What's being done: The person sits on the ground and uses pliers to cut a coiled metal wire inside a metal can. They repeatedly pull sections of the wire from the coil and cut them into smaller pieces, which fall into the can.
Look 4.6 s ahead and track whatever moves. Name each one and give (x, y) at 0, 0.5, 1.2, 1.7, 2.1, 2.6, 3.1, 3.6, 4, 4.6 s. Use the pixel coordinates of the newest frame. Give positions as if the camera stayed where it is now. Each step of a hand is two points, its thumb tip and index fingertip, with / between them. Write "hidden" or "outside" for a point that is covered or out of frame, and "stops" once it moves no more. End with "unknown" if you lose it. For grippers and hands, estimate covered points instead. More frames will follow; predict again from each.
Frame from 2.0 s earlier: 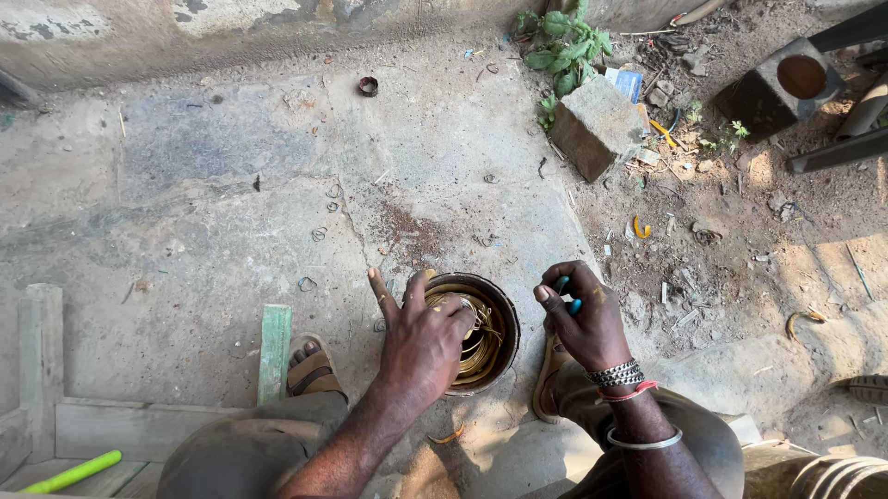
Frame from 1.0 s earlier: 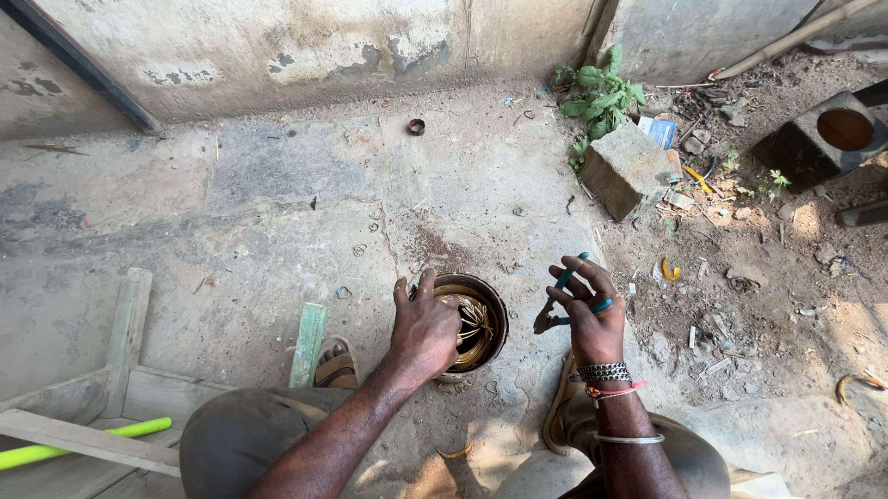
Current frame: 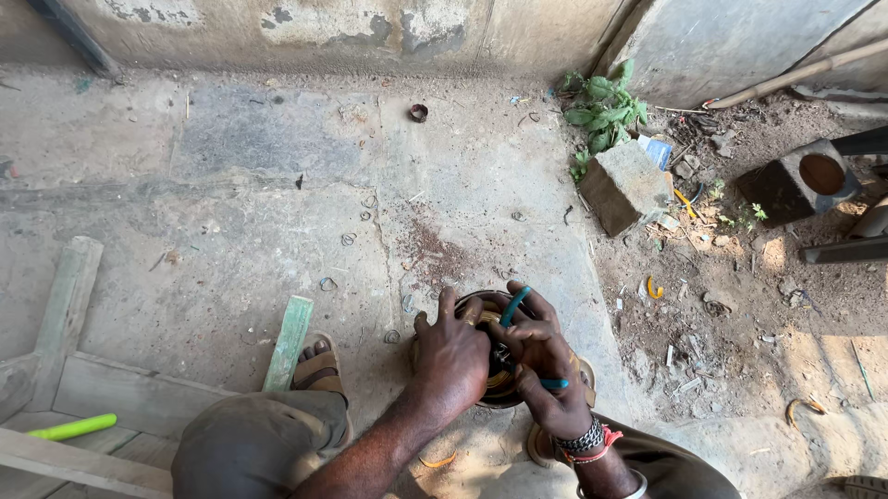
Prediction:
teal-handled cutting pliers: (519, 347) (569, 356) (568, 373) (564, 358) (537, 339) (659, 378) (621, 345) (580, 364) (584, 354) (602, 359)
round metal can with coiled wire: (475, 349) (487, 349) (476, 356) (475, 352) (480, 355) (497, 354) (485, 350) (489, 348) (485, 348) (493, 347)
left hand: (477, 367)/(470, 360) (464, 378)/(465, 371) (461, 331)/(470, 285) (459, 330)/(458, 294) (471, 338)/(461, 290) (487, 368)/(487, 370) (475, 372)/(472, 375) (467, 368)/(472, 367) (475, 361)/(476, 357) (478, 352)/(477, 358)
right hand: (510, 371)/(507, 334) (606, 326)/(596, 320) (496, 360)/(496, 297) (500, 327)/(498, 286) (495, 340)/(511, 295) (649, 337)/(659, 318) (597, 333)/(609, 325) (558, 360)/(568, 349) (566, 344)/(591, 336) (600, 357)/(595, 350)

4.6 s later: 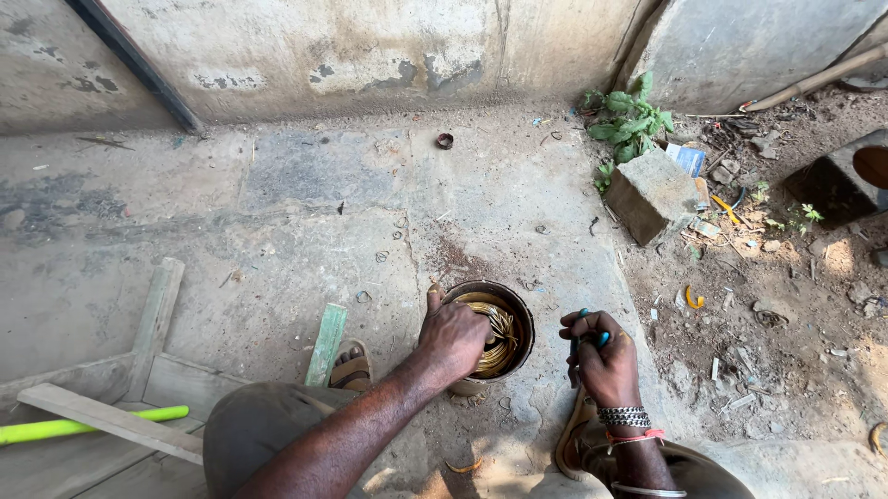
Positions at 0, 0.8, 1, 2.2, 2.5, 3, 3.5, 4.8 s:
teal-handled cutting pliers: (586, 344) (584, 337) (603, 326) (467, 318) (469, 321) (506, 317) (543, 327) (542, 315)
round metal can with coiled wire: (484, 335) (477, 333) (481, 331) (460, 338) (461, 338) (474, 341) (463, 340) (474, 340)
left hand: (471, 340)/(469, 346) (459, 343)/(463, 347) (464, 330)/(473, 327) (450, 338)/(455, 279) (455, 345)/(460, 280) (458, 345)/(459, 281) (451, 339)/(475, 270) (460, 349)/(473, 273)
right hand: (584, 342)/(577, 334) (586, 343)/(582, 291) (613, 337)/(618, 288) (464, 337)/(457, 315) (467, 325)/(498, 260) (561, 285)/(555, 303) (491, 335)/(489, 334) (483, 329)/(488, 323)

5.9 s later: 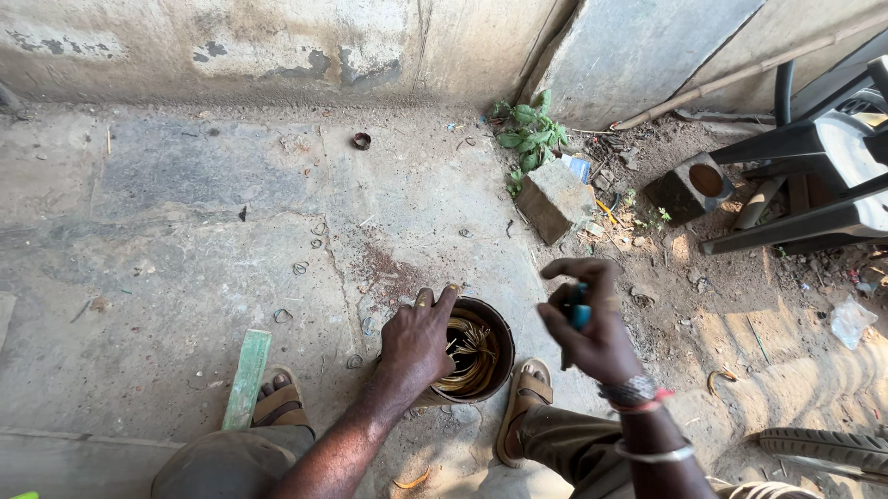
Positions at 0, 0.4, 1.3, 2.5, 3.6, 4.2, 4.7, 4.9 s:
teal-handled cutting pliers: (577, 316) (549, 375) (481, 325) (479, 348) (518, 346) (522, 333) (522, 324) (516, 321)
left hand: (435, 360)/(444, 283) (436, 360)/(442, 288) (445, 364)/(444, 287) (438, 361)/(442, 289) (428, 349)/(438, 281) (430, 353)/(437, 271) (453, 368)/(464, 277) (447, 366)/(459, 277)
right hand: (541, 306)/(569, 273) (586, 334)/(620, 324) (497, 337)/(470, 285) (475, 347)/(472, 325) (479, 340)/(458, 291) (468, 327)/(468, 299) (471, 316)/(472, 290) (471, 316)/(470, 295)

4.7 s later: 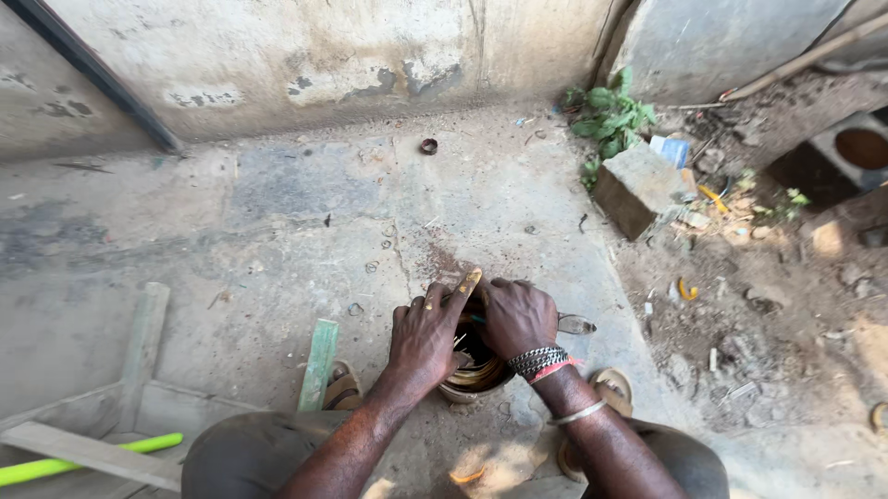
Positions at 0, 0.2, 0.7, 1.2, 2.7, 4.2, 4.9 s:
teal-handled cutting pliers: (534, 322) (528, 318) (530, 325) (531, 321) (498, 311) (587, 291) (506, 323)
left hand: (461, 363)/(469, 273) (454, 361)/(462, 273) (442, 356)/(475, 270) (444, 352)/(413, 287) (439, 340)/(416, 298) (460, 354)/(458, 351) (441, 361)/(440, 351)
right hand: (481, 312)/(482, 286) (479, 312)/(478, 290) (486, 325)/(486, 290) (473, 322)/(486, 290) (458, 338)/(488, 297) (585, 283)/(561, 258) (504, 352)/(493, 333)

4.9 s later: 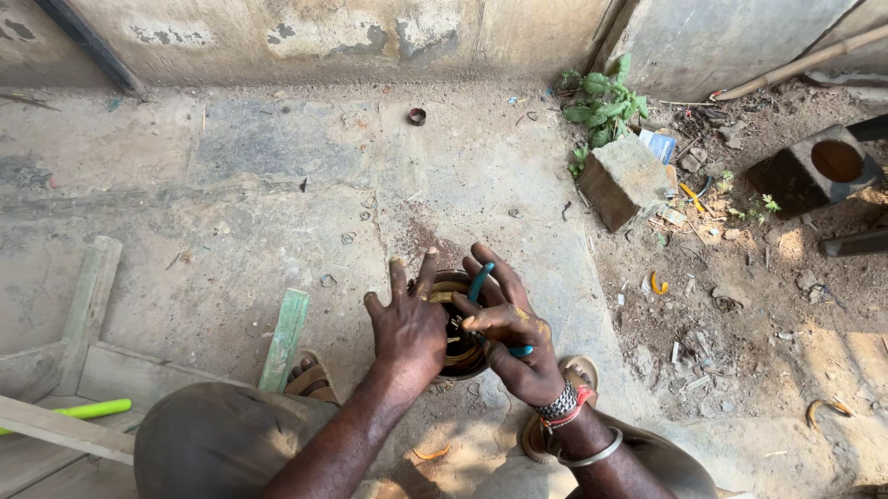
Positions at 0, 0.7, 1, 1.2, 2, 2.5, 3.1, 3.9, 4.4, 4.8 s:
teal-handled cutting pliers: (486, 316) (466, 331) (467, 331) (463, 325) (462, 327) (466, 310) (544, 307) (616, 322) (557, 323) (597, 347)
left hand: (424, 346)/(424, 335) (438, 332)/(434, 337) (437, 345)/(435, 344) (439, 335)/(436, 342) (451, 336)/(446, 337) (449, 331)/(444, 335) (453, 322)/(448, 315) (419, 336)/(420, 335) (434, 326)/(426, 325) (440, 335)/(431, 328)
right hand: (482, 346)/(469, 326) (472, 370)/(445, 354) (469, 379)/(452, 340) (466, 366)/(446, 327) (458, 379)/(437, 348) (458, 322)/(502, 245) (573, 286)/(579, 291) (609, 305)/(659, 258) (578, 301)/(579, 289) (624, 349)/(636, 318)

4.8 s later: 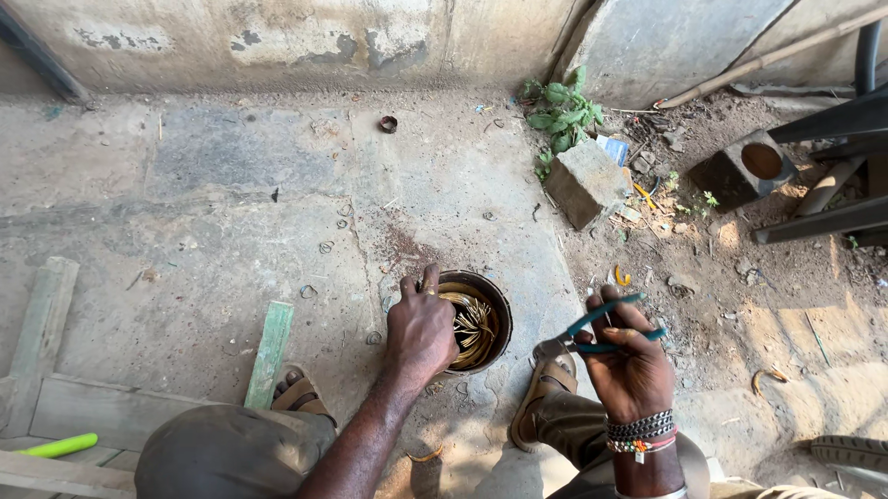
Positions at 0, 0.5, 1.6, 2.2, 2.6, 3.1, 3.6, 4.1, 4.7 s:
teal-handled cutting pliers: (590, 333) (501, 305) (513, 306) (541, 332) (518, 320) (503, 310) (566, 304) (604, 281) (597, 297)
round metal can with coiled wire: (461, 323) (450, 322) (452, 324) (455, 328) (440, 329) (446, 326) (464, 326) stops
left hand: (436, 336)/(427, 329) (431, 336)/(427, 332) (437, 336)/(436, 336) (442, 331)/(451, 289) (432, 324)/(436, 274) (430, 324)/(415, 272) (451, 331)/(468, 329) (451, 337)/(450, 340) (460, 348)/(473, 284)
right hand: (614, 332)/(623, 303) (496, 332)/(504, 254) (533, 279)/(528, 278) (485, 335)/(476, 278) (465, 314)/(467, 263) (454, 314)/(458, 270) (552, 291)/(566, 277) (597, 266)/(605, 269) (616, 294)/(620, 267)

